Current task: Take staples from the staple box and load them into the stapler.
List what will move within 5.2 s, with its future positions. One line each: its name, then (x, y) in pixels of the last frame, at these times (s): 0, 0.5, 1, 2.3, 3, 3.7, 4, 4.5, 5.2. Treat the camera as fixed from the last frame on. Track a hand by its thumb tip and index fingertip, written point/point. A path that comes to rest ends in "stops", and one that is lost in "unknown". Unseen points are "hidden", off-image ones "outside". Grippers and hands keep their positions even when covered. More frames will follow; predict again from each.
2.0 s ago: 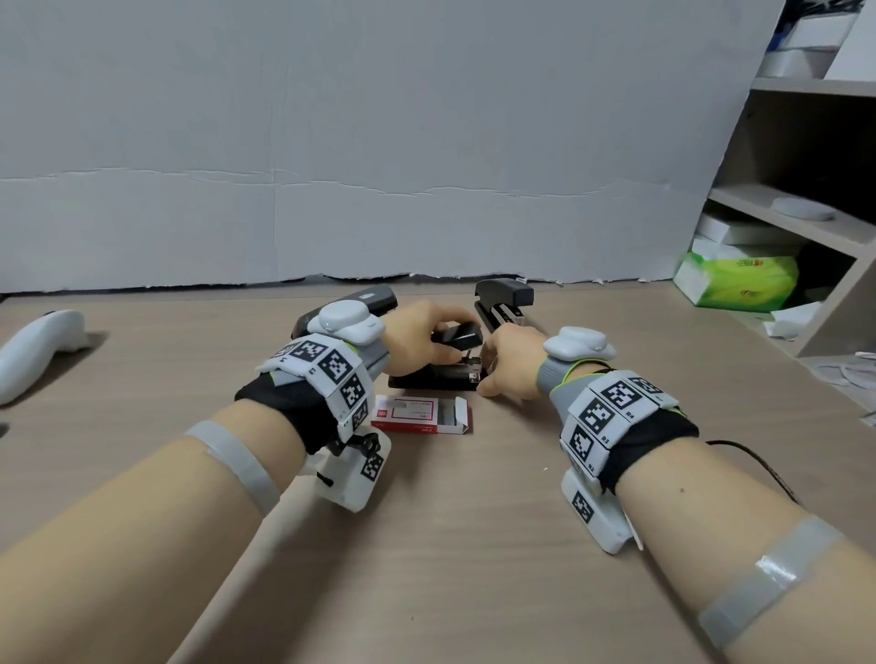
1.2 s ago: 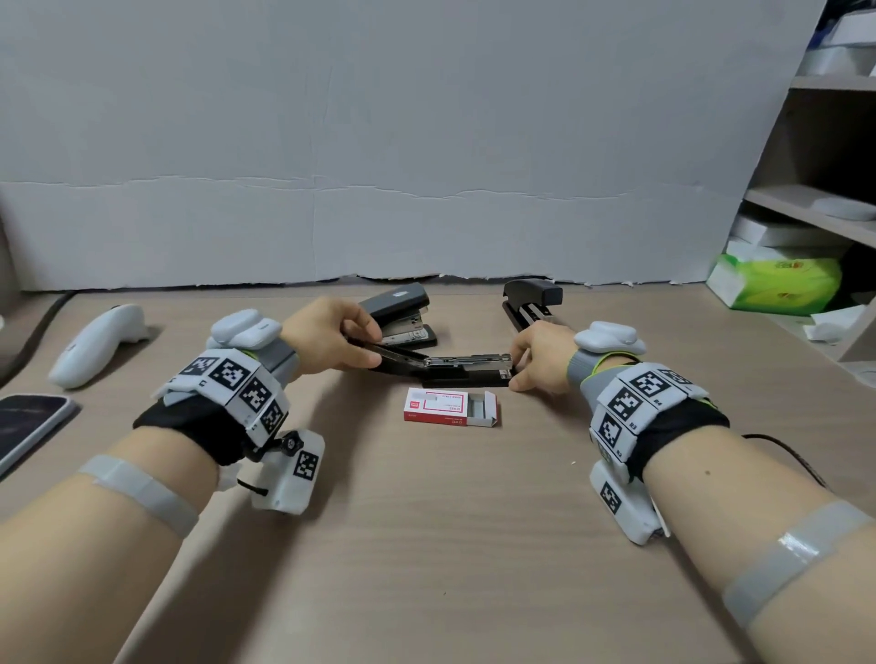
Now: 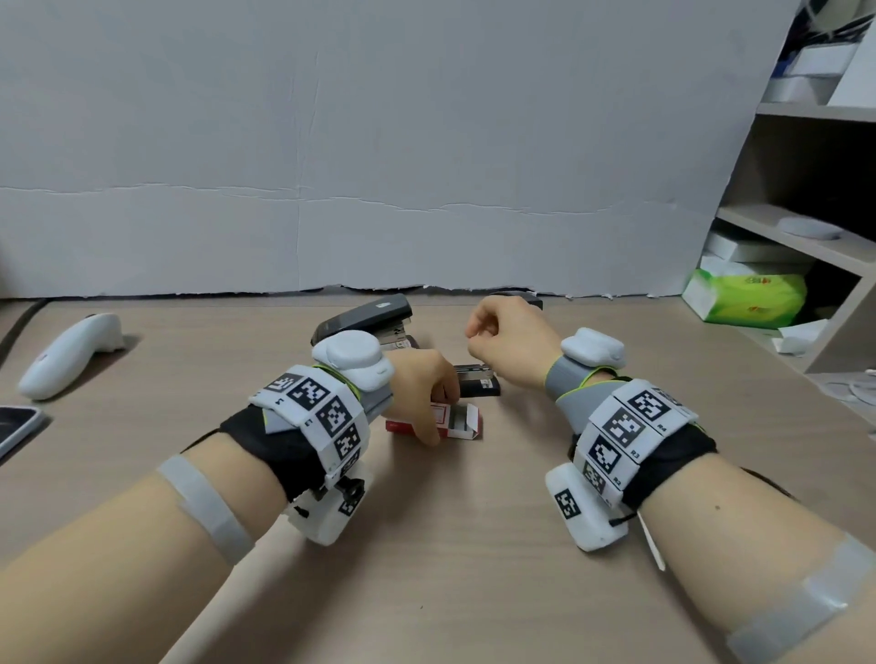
red and white staple box: (435, 422) (451, 376) (440, 341) (411, 335) (411, 355) (403, 350) (403, 361) (406, 348) (392, 336)
strip of staples: hidden hidden hidden hidden hidden hidden (438, 339) (465, 303) (450, 365)
left hand: (442, 440)/(457, 397) (447, 397)/(449, 360) (457, 363)/(458, 333) (423, 333)/(424, 325) (417, 346)/(429, 344) (426, 333)/(424, 339) (430, 344)/(427, 344) (425, 333)/(418, 339) (409, 320)/(403, 328)
right hand: (478, 342)/(472, 340) (481, 365)/(469, 363) (462, 339)/(480, 346) (453, 339)/(463, 327) (460, 340)/(456, 320) (444, 328)/(449, 328) (442, 348)/(461, 350) (465, 320)/(486, 326) (456, 361)/(456, 364)

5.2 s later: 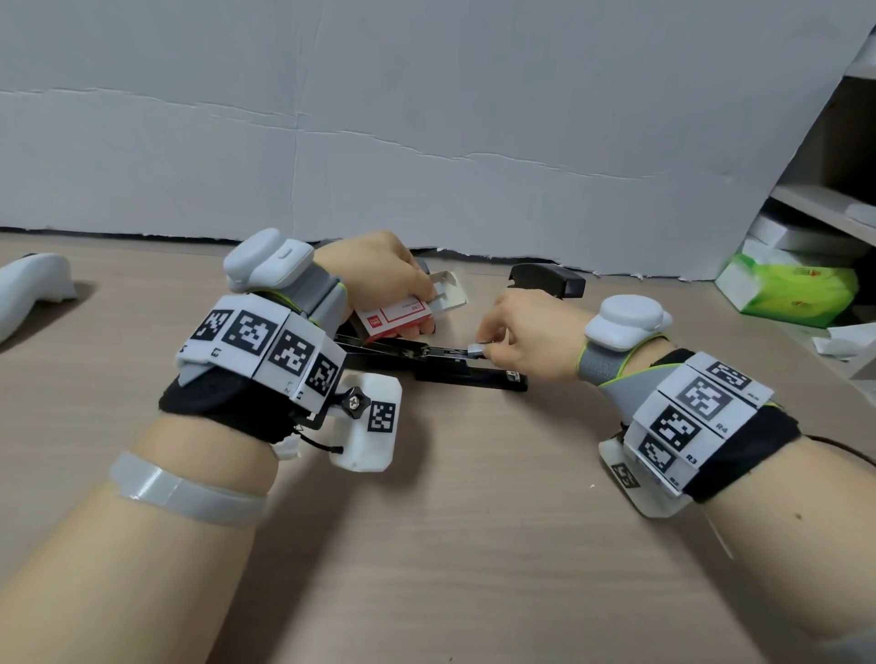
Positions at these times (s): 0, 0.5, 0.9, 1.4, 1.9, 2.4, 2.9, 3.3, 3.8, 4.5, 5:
strip of staples: (475, 349) (475, 355) (477, 359) (483, 365) (481, 363) (495, 360) (495, 360) (516, 358) (512, 362) (498, 365) (488, 368)
right hand: (484, 346)/(481, 348) (479, 351)/(487, 360) (488, 350)/(484, 358) (470, 353)/(486, 356) (495, 346)/(460, 361) (514, 336)/(478, 358) (501, 360)/(497, 362) (507, 338)/(502, 333) (506, 337)/(480, 319) (491, 359)/(468, 337) (505, 366)/(477, 368)

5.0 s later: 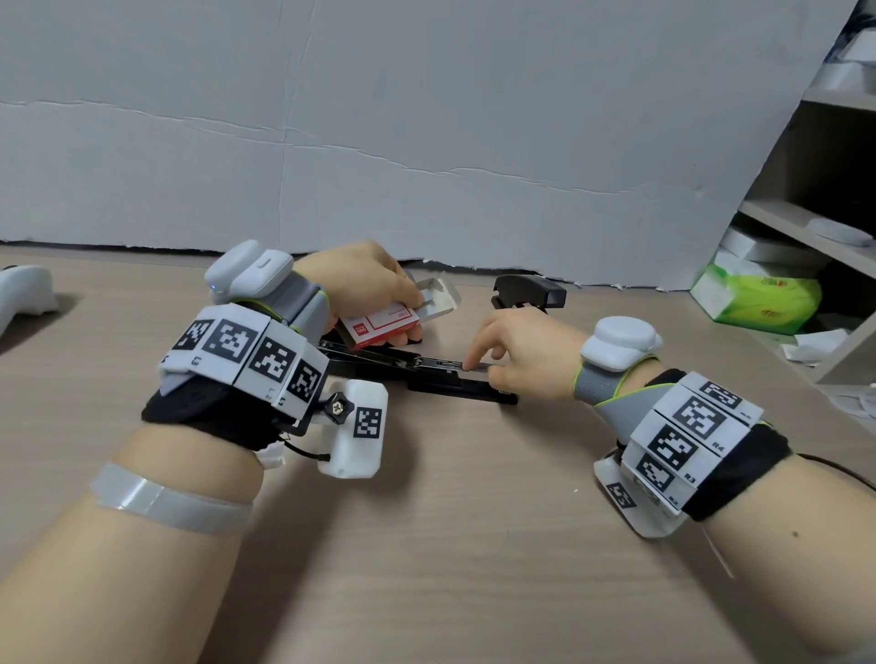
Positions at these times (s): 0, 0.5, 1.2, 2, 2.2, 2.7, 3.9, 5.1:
red and white staple box: (397, 315) (409, 338) (406, 348) (410, 325) (412, 320) (407, 311) (389, 303) (391, 303)
strip of staples: (474, 375) (497, 367) (497, 367) (497, 367) (497, 367) (497, 367) hidden hidden
strip of staples: hidden hidden (454, 317) (456, 297) (458, 289) (447, 293) (461, 335) (460, 361)
left hand: (420, 297)/(414, 306) (452, 320)/(439, 322) (430, 352)/(433, 345) (452, 304)/(456, 284) (459, 288)/(455, 277) (433, 281)/(433, 275) (410, 281)/(409, 286) (411, 280)/(411, 291)
right hand: (490, 373)/(463, 375) (461, 310)/(451, 308) (466, 322)/(464, 313) (464, 309)/(463, 305) (457, 299)/(466, 299) (457, 298)/(462, 294) (458, 337)/(449, 335) (452, 360)/(455, 362)

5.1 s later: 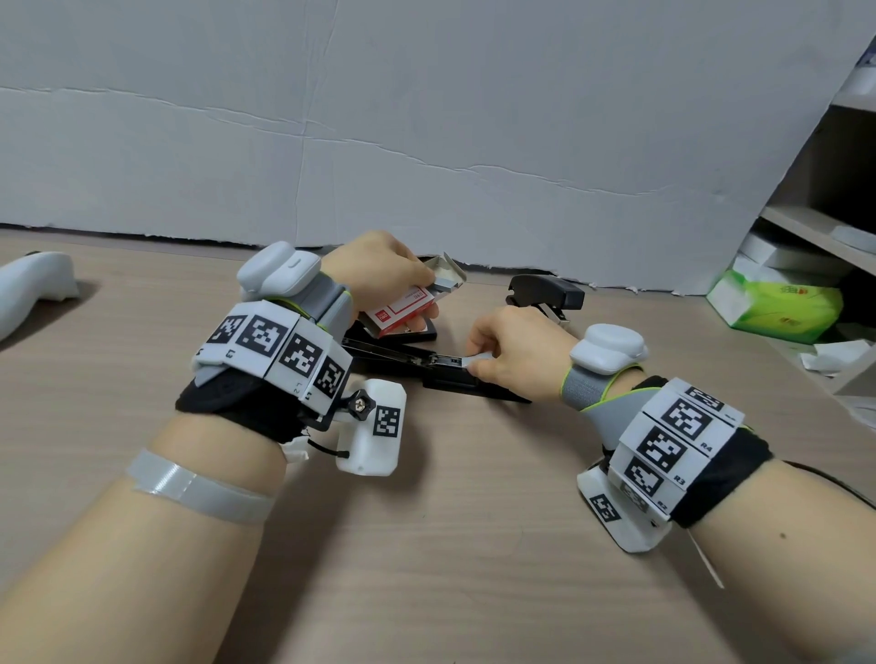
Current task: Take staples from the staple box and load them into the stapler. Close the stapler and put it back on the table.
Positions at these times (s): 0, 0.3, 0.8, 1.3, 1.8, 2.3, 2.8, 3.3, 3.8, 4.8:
red and white staple box: (412, 300) (412, 299) (418, 301) (339, 300) (243, 359) (256, 372) (259, 367) (263, 361) (267, 353) (267, 353)
left hand: (430, 277)/(430, 289) (431, 273)/(431, 286) (434, 276)/(435, 288) (365, 273)/(366, 284) (285, 335)/(275, 347) (297, 340)/(279, 348) (379, 368)/(381, 339) (359, 379)/(370, 351) (370, 343)/(388, 328) (468, 373)/(470, 345)
right hand: (468, 359)/(471, 361) (503, 364)/(466, 356) (524, 366)/(475, 370) (419, 349)/(413, 328) (451, 389)/(443, 335) (511, 403)/(506, 381) (505, 405)/(502, 379) (516, 390)/(501, 360) (508, 411)/(515, 396) (481, 398)/(505, 385)

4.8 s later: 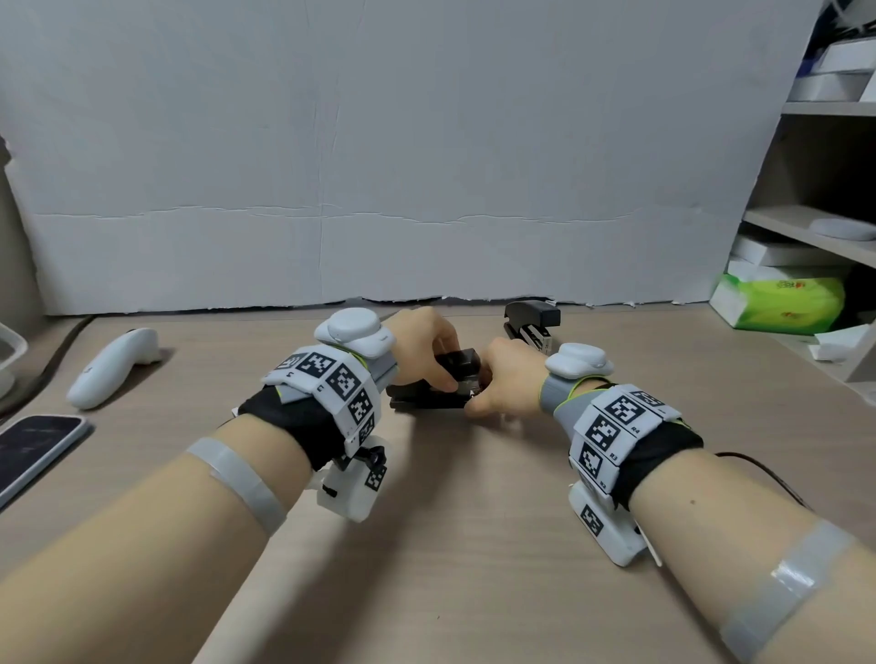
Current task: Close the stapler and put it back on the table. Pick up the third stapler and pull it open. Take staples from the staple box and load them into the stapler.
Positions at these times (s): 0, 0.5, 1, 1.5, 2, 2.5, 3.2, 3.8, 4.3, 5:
black stapler: (438, 386) (439, 395) (490, 377) (493, 385) stops
gray stapler: (394, 339) (394, 339) (394, 339) (387, 343) (396, 346) (378, 338) (352, 349) (347, 347) (319, 323) (319, 323)
red and white staple box: (278, 372) (278, 372) (278, 372) (278, 372) (278, 372) (278, 372) (278, 372) (278, 372) (288, 394) (361, 357)
left hand: (454, 387)/(455, 364) (459, 401)/(459, 377) (434, 337)/(431, 326) (382, 338)/(379, 297) (420, 348)/(420, 317) (394, 301)/(393, 280) (270, 299)/(283, 285) (301, 330)/(284, 344) (324, 410)/(325, 386) (396, 384)/(399, 354)
right hand: (470, 408)/(489, 396) (464, 421)/(467, 394) (498, 403)/(514, 375) (434, 362)/(439, 354) (418, 380)/(429, 369) (411, 387)/(429, 368) (418, 387)/(432, 363) (414, 393)/(431, 369) (362, 354)/(368, 361) (388, 362)/(421, 359)

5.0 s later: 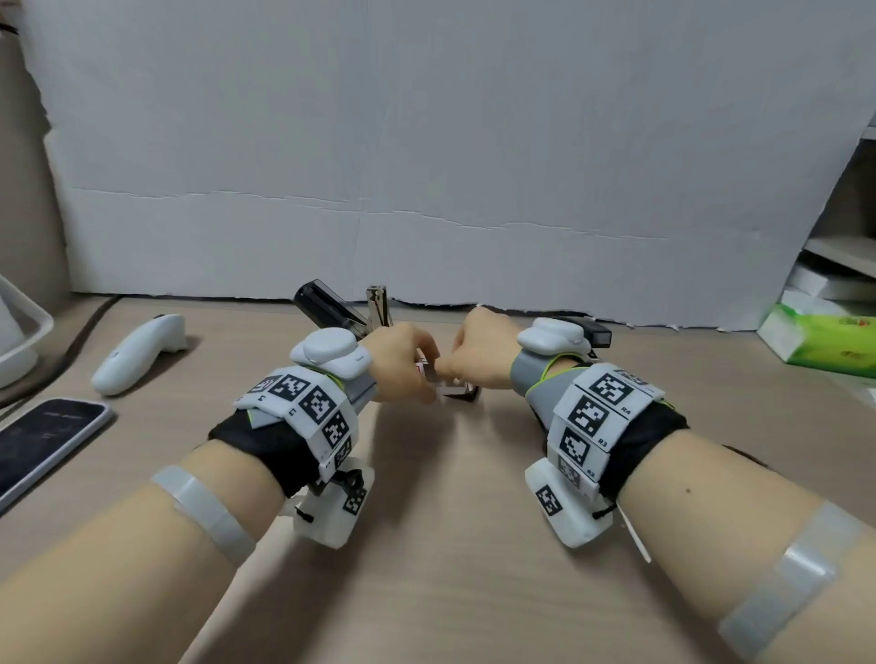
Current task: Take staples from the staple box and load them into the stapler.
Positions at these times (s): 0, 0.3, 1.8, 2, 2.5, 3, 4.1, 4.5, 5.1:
red and white staple box: (427, 378) (388, 380) (323, 366) (327, 368) (327, 370) (328, 369) (334, 371) (332, 372) (327, 370)
strip of staples: hidden (451, 330) (440, 369) (443, 370) hidden hidden hidden hidden hidden
left hand: (436, 398)/(440, 365) (421, 397)/(422, 374) (384, 392)/(389, 375) (386, 391)/(392, 373) (396, 397)/(399, 372) (405, 396)/(403, 365) (406, 392)/(410, 366) (405, 388)/(408, 360) (399, 386)/(403, 356)
right hand: (431, 374)/(464, 373) (446, 332)/(465, 346) (460, 367)/(431, 366) (469, 364)/(445, 369) (399, 364)/(390, 372) (402, 382)/(410, 382) (414, 384)/(417, 379) (412, 375)/(418, 365) (405, 374)/(401, 372)

